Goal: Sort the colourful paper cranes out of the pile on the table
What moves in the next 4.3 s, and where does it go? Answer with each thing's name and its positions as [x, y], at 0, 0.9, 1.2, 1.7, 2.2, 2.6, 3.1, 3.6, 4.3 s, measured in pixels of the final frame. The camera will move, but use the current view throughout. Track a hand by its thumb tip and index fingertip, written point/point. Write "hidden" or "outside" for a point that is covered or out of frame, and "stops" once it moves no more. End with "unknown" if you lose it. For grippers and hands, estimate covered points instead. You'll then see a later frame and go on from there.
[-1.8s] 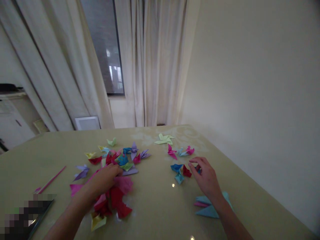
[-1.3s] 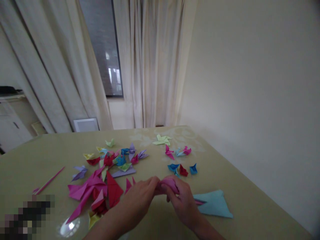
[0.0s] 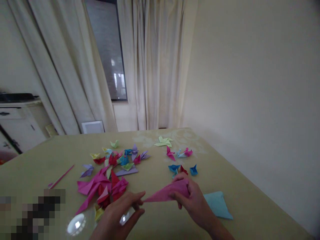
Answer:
pink paper plane: [170, 192] [210, 204] [203, 205] stops
red paper boat: [127, 203] [132, 194] [149, 206] [181, 166] [204, 167] [203, 170] [202, 174] stops
magenta paper crane: [120, 187] [120, 187] [120, 187] [118, 186] [137, 174] [148, 169] [133, 166] [167, 151] [160, 154]
red paper boat: hidden hidden hidden hidden hidden hidden [124, 183] [130, 186] [188, 166]
left hand: [139, 206]/[142, 194] [125, 196]/[131, 192] [140, 210]/[146, 212] [123, 188]/[125, 178] [133, 178]/[137, 177] [149, 173]/[152, 172] [135, 169]/[137, 167] [128, 183]/[135, 179] [134, 185]/[134, 183]
right hand: [170, 189]/[173, 184] [216, 190]/[221, 180] [168, 216]/[165, 197] [181, 171]/[177, 169] [201, 167]/[199, 166] [193, 163]/[192, 161] [135, 159]/[135, 158] [166, 147]/[165, 150] [157, 149]/[155, 150]

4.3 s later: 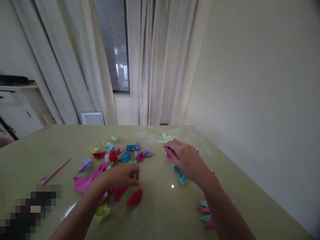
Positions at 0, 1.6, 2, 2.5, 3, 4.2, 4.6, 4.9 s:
red paper plane: [120, 192] [117, 188] [174, 177] [219, 211] [231, 222] stops
purple paper plane: [132, 170] [132, 170] [132, 170] [133, 175] [170, 203] [223, 209] stops
pink paper boat: [101, 199] [101, 199] [101, 199] [101, 199] [101, 199] [135, 208] [141, 198] [139, 197]
left hand: [137, 185]/[137, 184] [114, 176]/[119, 173] [138, 166]/[139, 167] [121, 176]/[126, 171] [153, 206]/[154, 207] [138, 209]/[139, 206] [150, 194]/[149, 190] [145, 195]/[145, 185]
right hand: [166, 148]/[163, 150] [168, 169]/[166, 163] [179, 172]/[178, 174] [221, 192]/[219, 189] [171, 199]/[171, 201] [162, 224]/[155, 201] [149, 202]/[147, 189] [148, 195]/[145, 191]

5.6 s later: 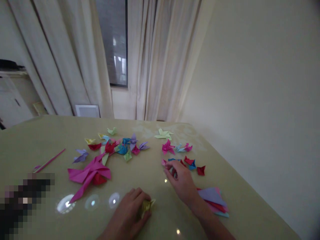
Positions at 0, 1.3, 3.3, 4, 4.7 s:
yellow paper boat: [147, 206] [179, 155] [179, 155] [179, 155] hidden
magenta paper pinwheel: [90, 173] [89, 165] [165, 134] stops
green and pink paper planes: [105, 159] [105, 159] [164, 194] [204, 200] [203, 207]
left hand: [148, 213]/[151, 204] [95, 168]/[97, 165] unknown
right hand: [164, 170]/[163, 168] [161, 172]/[160, 162] [165, 190]/[163, 178] [207, 180]/[209, 177] [173, 157]/[171, 157]

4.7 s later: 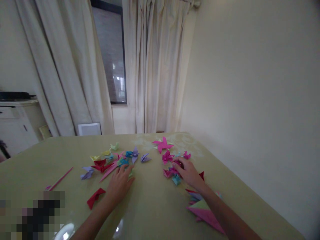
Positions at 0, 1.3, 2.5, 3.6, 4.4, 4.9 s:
light green paper boat: [131, 173] hidden hidden hidden hidden [188, 173]
purple paper crane: [145, 158] [162, 165] [193, 163] stops
purple paper crane: [135, 155] [135, 155] [155, 154] hidden [175, 161] [175, 161]
blue paper crane: [129, 154] [129, 154] [150, 161] [153, 164] [173, 154] [173, 154]
teal paper boat: [123, 162] [123, 162] [123, 162] [123, 162] [127, 159] [133, 154]
left hand: [132, 175]/[134, 169] [160, 164]/[157, 161] [153, 152]/[154, 152] [152, 164]/[154, 158] [127, 163]/[131, 164] [137, 155]/[137, 155]
right hand: [172, 164]/[171, 165] [165, 162]/[163, 159] [151, 157]/[152, 154] [161, 163]/[158, 157] [176, 146]/[176, 145] [178, 158]/[174, 158]

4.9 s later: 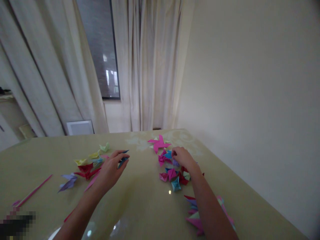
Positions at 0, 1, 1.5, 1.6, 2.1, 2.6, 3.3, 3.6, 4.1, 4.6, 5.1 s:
teal paper boat: [123, 157] hidden hidden hidden hidden [178, 160] [178, 160] [178, 160] [178, 160] [178, 160] hidden
small green origami piece: hidden [114, 166] [146, 164] [149, 170] [178, 160] [184, 173] stops
red paper boat: [76, 211] [76, 211] [76, 211] [76, 211] [85, 206] [129, 187] [167, 184] stops
pink paper plane: [92, 183] [92, 183] [92, 183] [92, 183] [92, 183] [92, 183] [115, 174] [122, 176] [179, 191] [210, 221] [204, 232]
light pink paper crane: [112, 159] [112, 159] [112, 159] [112, 159] [112, 159] [112, 159] [112, 159] [112, 159] [112, 159] [112, 159] [125, 168]
light blue paper crane: [98, 161] [98, 161] [98, 161] [98, 161] [98, 161] [98, 161] [98, 161] [98, 161] [98, 161] [107, 165] [116, 169]
yellow paper crane: [94, 155] [94, 155] [94, 155] [94, 155] [94, 155] [94, 155] [94, 155] [94, 155] [100, 158] [107, 162] [114, 166]
light green paper crane: [104, 147] [104, 147] [104, 147] [104, 147] [104, 147] [104, 147] [104, 147] [104, 147] [104, 147] [106, 147] [122, 145]
red paper crane: [87, 172] [87, 172] [87, 172] [87, 172] [87, 172] [87, 172] [87, 172] [87, 172] [94, 168] [100, 166] [102, 192]
lavender paper crane: [69, 181] [69, 181] [69, 181] [69, 181] [69, 181] [69, 181] [69, 181] [69, 181] [69, 181] [69, 181] [89, 197]
left hand: [128, 159]/[129, 158] [112, 165]/[115, 161] [147, 166]/[146, 160] [143, 172]/[145, 161] [85, 209]/[87, 206] [130, 189]/[133, 178] [112, 179]/[114, 172] [125, 177]/[127, 173] [102, 160]/[95, 154] [112, 150]/[109, 147] [122, 170]/[123, 164]
right hand: [175, 158]/[172, 158] [173, 147]/[172, 144] [147, 165]/[145, 167] [153, 166]/[151, 171] [174, 163]/[172, 162] [130, 189]/[127, 189] [142, 168]/[141, 161] [126, 172]/[128, 161] [186, 182]/[186, 186] [220, 205]/[218, 195] [171, 180]/[169, 170]

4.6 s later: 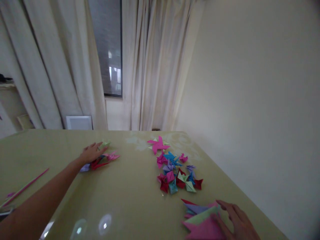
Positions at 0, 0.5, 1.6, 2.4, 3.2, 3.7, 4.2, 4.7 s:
pink paper plane: [206, 228] [200, 239] hidden hidden hidden hidden hidden hidden
light pink paper crane: [113, 157] [123, 167] [152, 156] hidden [148, 159] stops
light blue paper crane: [105, 163] [115, 168] [111, 176] [117, 171] [129, 176] [153, 153] [156, 155] [156, 155]
yellow paper crane: [105, 160] [112, 164] hidden hidden [108, 165] [108, 165] [123, 161] [153, 162]
light green paper crane: [106, 145] [122, 144] stops
red paper crane: [98, 163] [99, 190] [101, 188] stops
lavender paper crane: [86, 167] [85, 194] hidden hidden [84, 191] stops
left hand: [111, 148]/[108, 145] [120, 169]/[122, 164] [125, 158]/[125, 152] [116, 175]/[122, 172] [132, 172]/[133, 169] [110, 160]/[111, 156] [119, 164]/[122, 167] [116, 170]/[120, 163]
right hand: [217, 212]/[215, 202] [170, 184]/[168, 173] [155, 155]/[153, 156] [143, 167]/[140, 162] [133, 178]/[134, 172] [157, 154]/[157, 155] [149, 158]/[148, 156] [159, 161]/[157, 163]

